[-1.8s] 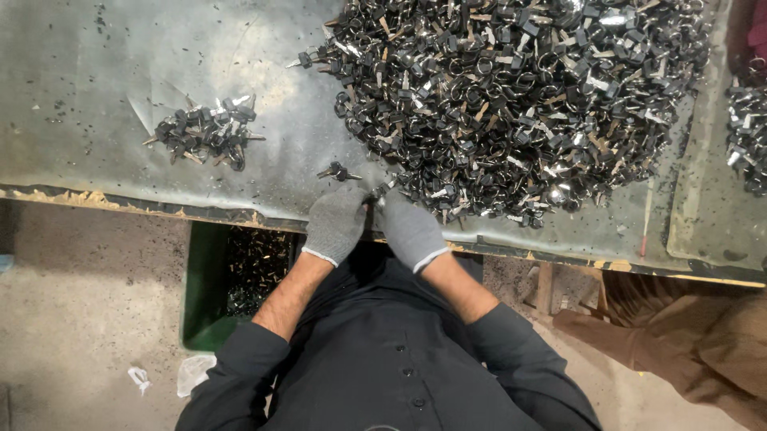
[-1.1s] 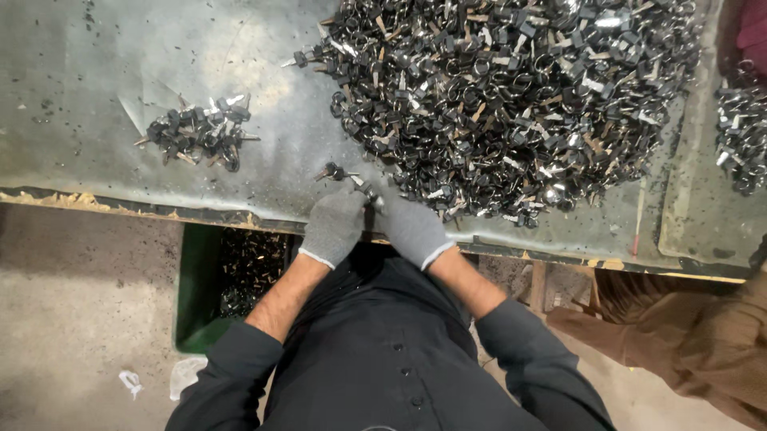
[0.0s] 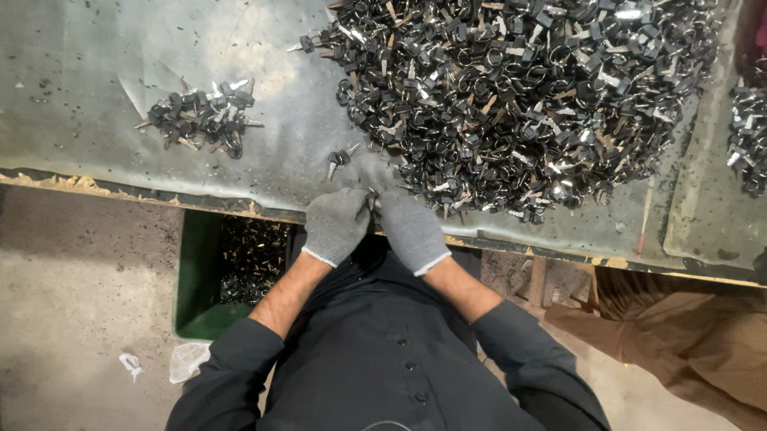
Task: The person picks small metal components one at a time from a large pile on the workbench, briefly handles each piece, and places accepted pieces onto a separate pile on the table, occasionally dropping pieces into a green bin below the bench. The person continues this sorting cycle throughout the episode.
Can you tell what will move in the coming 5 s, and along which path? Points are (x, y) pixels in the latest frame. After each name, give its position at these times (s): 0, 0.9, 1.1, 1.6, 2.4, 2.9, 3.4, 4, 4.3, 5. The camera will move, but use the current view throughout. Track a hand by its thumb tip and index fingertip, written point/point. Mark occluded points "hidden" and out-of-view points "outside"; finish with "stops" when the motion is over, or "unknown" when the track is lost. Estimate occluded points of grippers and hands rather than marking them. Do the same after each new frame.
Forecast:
black-headed keys on a ring: (372, 196) (381, 188) (381, 189) (377, 188) (374, 181) (380, 181) (370, 182) (378, 188) (376, 178) (374, 190)
left hand: (363, 205)/(364, 198) (373, 215)/(366, 206) (370, 208)/(374, 188) (372, 193)/(364, 185) (366, 195)/(364, 189) (365, 194)/(366, 187) (370, 194)/(365, 178) (367, 199)/(367, 189) (360, 198)/(370, 181) (363, 205)/(358, 204)

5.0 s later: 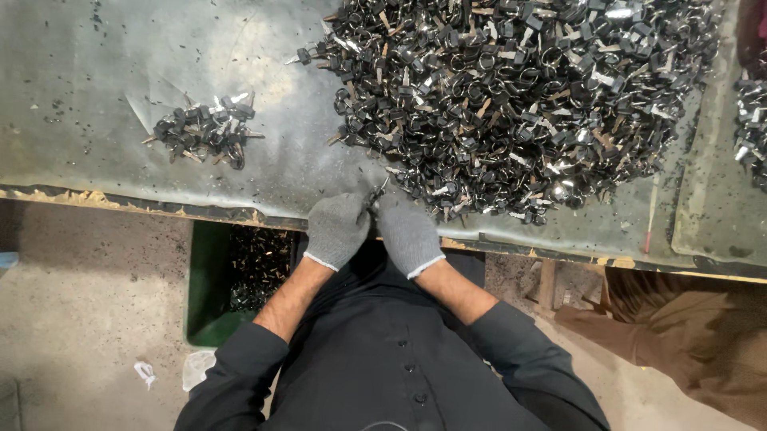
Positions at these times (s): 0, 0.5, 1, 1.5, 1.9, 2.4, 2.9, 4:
black-headed keys on a ring: (346, 134) (346, 134) (346, 134) (346, 134) (346, 134) (346, 134) (346, 134) (369, 188)
left hand: (365, 210)/(359, 210) (368, 205)/(360, 204) (356, 194)/(368, 175) (365, 199)/(364, 186) (366, 201)/(362, 195) (360, 202)/(367, 186) (363, 205)/(356, 204) (362, 200)/(361, 181)
right hand: (384, 216)/(389, 207) (386, 209)/(395, 191) (384, 226)/(390, 197) (383, 213)/(395, 203) (383, 206)/(390, 188) (378, 208)/(385, 200) (388, 219)/(389, 194) (382, 216)/(390, 190)

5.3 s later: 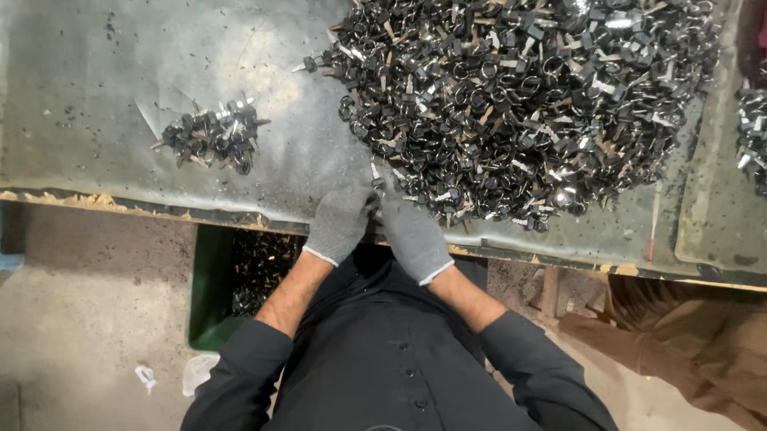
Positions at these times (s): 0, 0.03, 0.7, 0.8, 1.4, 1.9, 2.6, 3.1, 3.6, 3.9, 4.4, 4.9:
black-headed keys on a ring: (376, 187) (378, 191) (378, 205) (375, 197) (369, 197) (366, 190) (377, 194) hidden hidden hidden hidden hidden
black-headed keys on a ring: hidden hidden hidden hidden hidden hidden hidden hidden (393, 198) (383, 199) (381, 187) (380, 191)
left hand: (363, 206)/(370, 193) (363, 206)/(371, 193) (367, 211)/(364, 198) (367, 207)/(366, 192) (355, 206)/(343, 189) (371, 201)/(368, 184) (364, 207)/(361, 195) (361, 176)/(359, 171) (386, 195)/(387, 183) (378, 203)/(381, 186) (366, 205)/(372, 196) (364, 204)/(369, 194)
right hand: (389, 214)/(393, 200) (388, 215)/(392, 203) (389, 220)/(394, 212) (390, 220)/(393, 210) (381, 221)/(389, 205) (388, 224)/(391, 212) (382, 217)/(393, 198) (383, 224)/(390, 202) (387, 234)/(393, 217) (396, 226)/(391, 213) (388, 208)/(394, 196) (386, 210)/(392, 197)

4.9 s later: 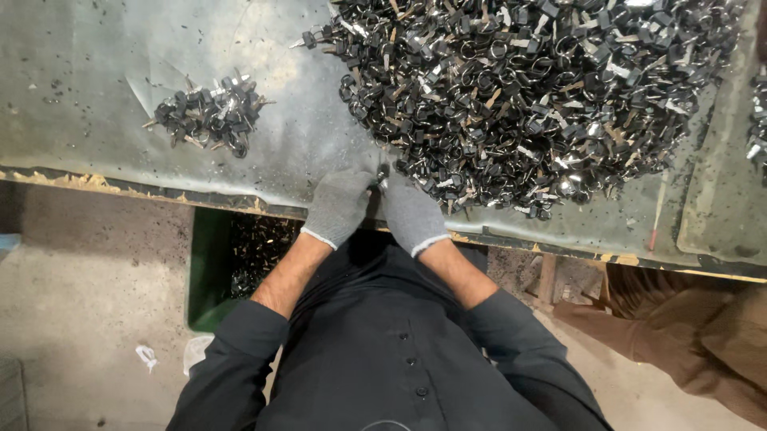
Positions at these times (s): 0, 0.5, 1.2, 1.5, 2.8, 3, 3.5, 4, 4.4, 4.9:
black-headed keys on a ring: (381, 176) (383, 182) (379, 175) (377, 178) (380, 185) (379, 181) (242, 133) (241, 148) stops
black-headed keys on a ring: hidden hidden hidden hidden hidden hidden hidden (355, 159) (373, 169) (375, 173)
left hand: (365, 188)/(369, 178) (377, 185)/(389, 164) (366, 182)/(374, 170) (367, 185)/(367, 167) (368, 194)/(361, 192) (367, 195)/(365, 191) (347, 135)/(346, 121) (349, 161)/(356, 148) (368, 182)/(367, 170) (363, 188)/(365, 177)
right hand: (387, 195)/(393, 182) (372, 220)/(375, 208) (388, 196)/(393, 187) (386, 195)/(395, 182) (391, 208)/(396, 186) (389, 206)/(391, 199) (373, 206)/(383, 166) (377, 209)/(393, 174) (382, 209)/(396, 177) (384, 199)/(389, 175)

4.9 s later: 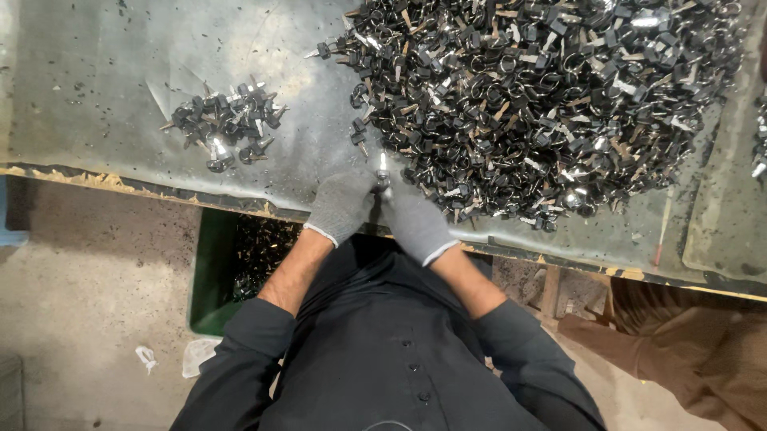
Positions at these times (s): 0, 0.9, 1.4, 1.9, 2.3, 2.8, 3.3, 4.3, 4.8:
left hand: (370, 195)/(372, 184) (369, 196)/(375, 180) (368, 199)/(369, 189) (376, 210)/(367, 209) (388, 194)/(392, 162) (372, 199)/(376, 184) (376, 198)/(376, 193) (374, 205)/(368, 204) (354, 149)/(342, 138)
right hand: (390, 207)/(395, 183) (393, 208)/(395, 183) (388, 202)/(397, 189) (385, 214)/(395, 203) (384, 230)/(391, 216) (389, 211)/(402, 190) (395, 205)/(405, 194) (399, 218)/(403, 205) (378, 208)/(388, 180)

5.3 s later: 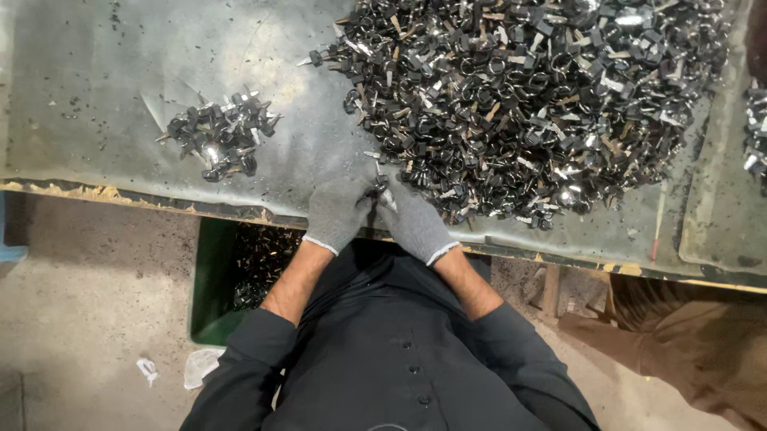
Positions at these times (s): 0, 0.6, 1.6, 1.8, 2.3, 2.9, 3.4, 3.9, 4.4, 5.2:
left hand: (371, 198)/(373, 181) (366, 197)/(370, 170) (372, 198)/(371, 183) (370, 201)/(371, 186) (372, 196)/(372, 194) (365, 196)/(374, 176) (368, 201)/(365, 195) (368, 206)/(367, 201) (370, 207)/(370, 204) (385, 191)/(387, 175)
right hand: (380, 208)/(390, 177) (384, 210)/(391, 176) (390, 217)/(390, 183) (389, 210)/(399, 187) (392, 202)/(399, 189) (388, 206)/(395, 186) (391, 208)/(395, 187) (381, 210)/(389, 200) (386, 216)/(393, 203) (395, 220)/(402, 212)

